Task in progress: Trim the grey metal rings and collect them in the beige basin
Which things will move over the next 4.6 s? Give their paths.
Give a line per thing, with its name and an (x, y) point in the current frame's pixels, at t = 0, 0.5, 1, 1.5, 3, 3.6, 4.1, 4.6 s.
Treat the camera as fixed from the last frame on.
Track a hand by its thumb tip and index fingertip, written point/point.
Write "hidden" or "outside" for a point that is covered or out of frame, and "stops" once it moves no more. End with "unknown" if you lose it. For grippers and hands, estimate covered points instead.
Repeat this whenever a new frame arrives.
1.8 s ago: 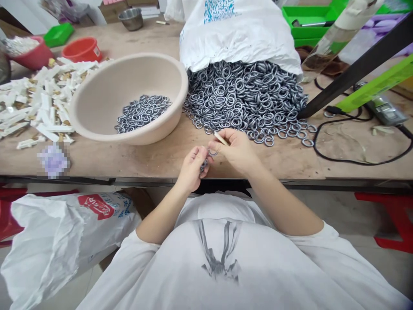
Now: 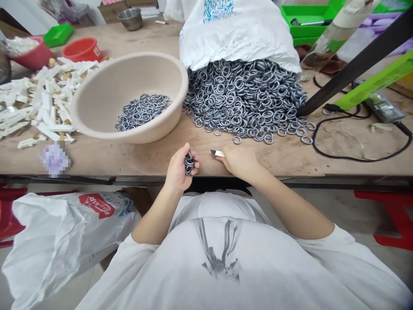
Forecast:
small white-handled trimming knife: (218, 153) (220, 153) (216, 162) (235, 139) (221, 154) (212, 162) (221, 134) (215, 142)
bunch of grey metal rings: (189, 164) (206, 171) (207, 171) (200, 170) (205, 170) (203, 177) (199, 175) (198, 168)
grey metal ring: (237, 139) (237, 139) (237, 139) hidden (206, 155) (207, 156) (204, 159) hidden
grey metal ring: (217, 132) (217, 132) (217, 132) (217, 132) (217, 132) (217, 132) (211, 141) (204, 151)
left hand: (193, 144)/(192, 155) (210, 150)/(208, 160) (214, 156)/(209, 165) (210, 158)/(211, 160) (209, 151)/(206, 162) (209, 149)/(205, 164) (208, 154)/(207, 167) (199, 144)/(201, 152)
right hand: (219, 156)/(222, 153) (211, 152)/(214, 158) (210, 167)/(225, 173) (232, 143)/(237, 142) (206, 156)/(208, 152) (207, 167)/(220, 172) (215, 138)/(220, 137) (205, 144)/(209, 154)

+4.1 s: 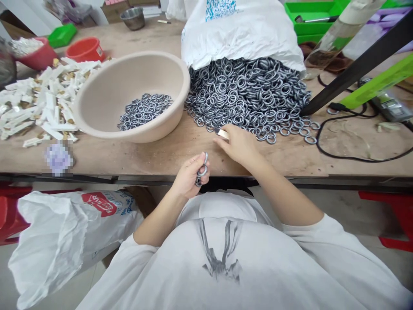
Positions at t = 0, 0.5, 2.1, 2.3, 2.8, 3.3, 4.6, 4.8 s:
small white-handled trimming knife: (223, 133) (217, 141) hidden hidden hidden hidden (228, 150) (228, 149)
bunch of grey metal rings: (200, 175) (199, 167) (132, 82) hidden hidden hidden hidden hidden
grey metal ring: (212, 141) (205, 150) hidden hidden hidden hidden hidden hidden
left hand: (210, 153)/(208, 166) (200, 144)/(202, 152) (137, 72)/(141, 85) (146, 85)/(136, 85) (207, 86)/(193, 92) (218, 110)/(209, 107) (210, 148)/(210, 153) (217, 154)/(215, 163)
right hand: (216, 137)/(222, 136) (206, 143)/(210, 153) (241, 130)/(243, 149) (241, 133)/(245, 149) (239, 138)/(242, 150) (239, 139)/(239, 151) (215, 151)/(216, 150) (214, 148)/(225, 158)

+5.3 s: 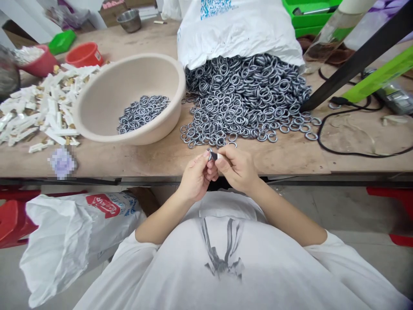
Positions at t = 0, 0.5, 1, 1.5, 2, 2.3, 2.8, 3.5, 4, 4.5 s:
small white-handled trimming knife: (216, 156) (215, 162) (218, 158) (220, 142) (223, 149) (227, 143) (226, 148) (225, 144) (210, 157) (224, 136)
grey metal ring: hidden hidden hidden hidden hidden (218, 147) (209, 152) (207, 152) hidden hidden
left hand: (213, 150)/(208, 169) (212, 150)/(207, 171) (214, 156)/(208, 175) (206, 167)/(208, 156) (211, 145)/(210, 153) (205, 143)/(204, 150) (205, 147)/(206, 154) (209, 147)/(205, 159) (208, 148)/(203, 160) (211, 150)/(207, 162)
right hand: (216, 157)/(217, 161) (213, 166)/(219, 171) (210, 160)/(211, 156) (220, 145)/(221, 142) (209, 150)/(214, 156) (218, 144)/(221, 146) (210, 147)/(217, 152) (214, 146)/(215, 152) (207, 159)/(213, 163) (220, 141)/(224, 153)

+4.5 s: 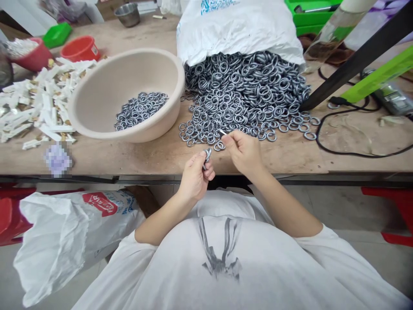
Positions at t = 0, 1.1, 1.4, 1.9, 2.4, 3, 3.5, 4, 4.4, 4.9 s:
small white-handled trimming knife: (223, 133) (224, 143) (219, 152) (211, 159) (212, 159) (221, 141) (222, 152) (212, 158) (219, 142) (225, 140)
bunch of grey metal rings: (206, 161) (204, 164) (205, 165) (203, 165) (204, 166) (190, 160) (205, 167) (203, 167) (212, 173) (197, 164)
grey metal ring: hidden hidden hidden hidden hidden hidden (207, 150) (208, 153) (215, 168) hidden
left hand: (210, 147)/(205, 160) (207, 148)/(206, 160) (207, 149)/(206, 156) (208, 149)/(205, 160) (210, 155)/(207, 167) (191, 142)/(190, 154) (210, 147)/(208, 156) (211, 153)/(205, 159) (215, 161)/(209, 175) (203, 147)/(206, 153)
right hand: (219, 139)/(223, 151) (216, 146)/(212, 152) (207, 156)/(207, 151) (207, 162)/(216, 173) (209, 158)/(217, 169) (217, 144)/(220, 142) (205, 156)/(216, 156) (208, 163)/(219, 170) (216, 142)/(225, 155) (212, 141)/(217, 150)

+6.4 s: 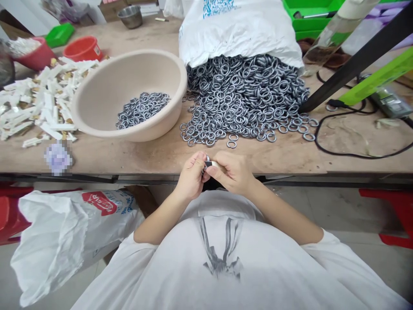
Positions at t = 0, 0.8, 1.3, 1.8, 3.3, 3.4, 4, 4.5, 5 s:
small white-handled trimming knife: (212, 164) (214, 161) (233, 144) (228, 144) (217, 150) (229, 137) (225, 147) (222, 153) (215, 164)
bunch of grey metal rings: (204, 170) (202, 172) (203, 167) (210, 174) (206, 177) (208, 181) (209, 167) stops
grey metal ring: (231, 144) (231, 144) (224, 148) (216, 152) (213, 163) (216, 168) hidden hidden hidden
grey metal ring: hidden hidden hidden hidden (233, 137) (231, 140) (213, 155) (211, 159) (210, 157)
left hand: (209, 150)/(205, 163) (206, 152)/(204, 165) (210, 153)/(211, 158) (213, 148)/(222, 167) (218, 163)/(209, 177) (218, 164)/(208, 179) (209, 149)/(211, 159) (212, 150)/(211, 164) (212, 152)/(209, 163)
right hand: (207, 169)/(218, 175) (204, 166)/(205, 156) (225, 146)/(229, 144) (220, 146)/(221, 158) (219, 150)/(226, 162) (226, 137)/(232, 151) (217, 146)/(217, 157) (212, 153)/(213, 154) (209, 170)/(224, 176)

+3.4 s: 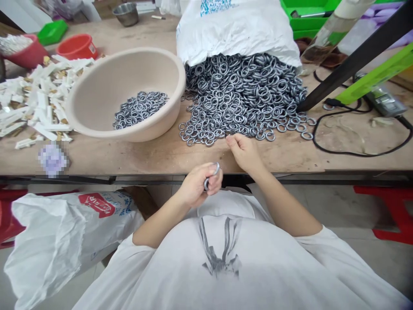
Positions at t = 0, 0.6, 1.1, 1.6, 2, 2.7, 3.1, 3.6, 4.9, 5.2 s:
small white-handled trimming knife: (228, 136) (225, 146) (222, 152) (215, 163) (212, 141) (223, 142) (223, 146) (210, 162) (215, 146) (211, 145)
bunch of grey metal rings: (208, 181) (208, 167) (210, 168) (207, 168) (197, 167) (193, 164) (197, 161) (201, 170) (200, 169) (197, 172)
grey metal ring: (230, 139) (213, 155) (211, 158) (210, 157) hidden hidden hidden hidden hidden hidden
grey metal ring: hidden hidden hidden hidden hidden (214, 145) (210, 152) (204, 154) hidden hidden
left hand: (218, 163)/(208, 179) (209, 149)/(210, 158) (212, 149)/(210, 164) (211, 152)/(208, 162) (200, 154)/(203, 159) (196, 144)/(197, 152) (207, 152)/(209, 157) (206, 150)/(203, 160) (205, 147)/(210, 162) (205, 151)/(202, 163)
right hand: (225, 136)/(231, 151) (217, 145)/(217, 156) (212, 152)/(212, 153) (209, 169)/(224, 176) (206, 146)/(211, 144) (211, 144)/(214, 152) (212, 144)/(212, 154) (208, 165)/(213, 168) (200, 148)/(207, 161) (207, 150)/(208, 154)

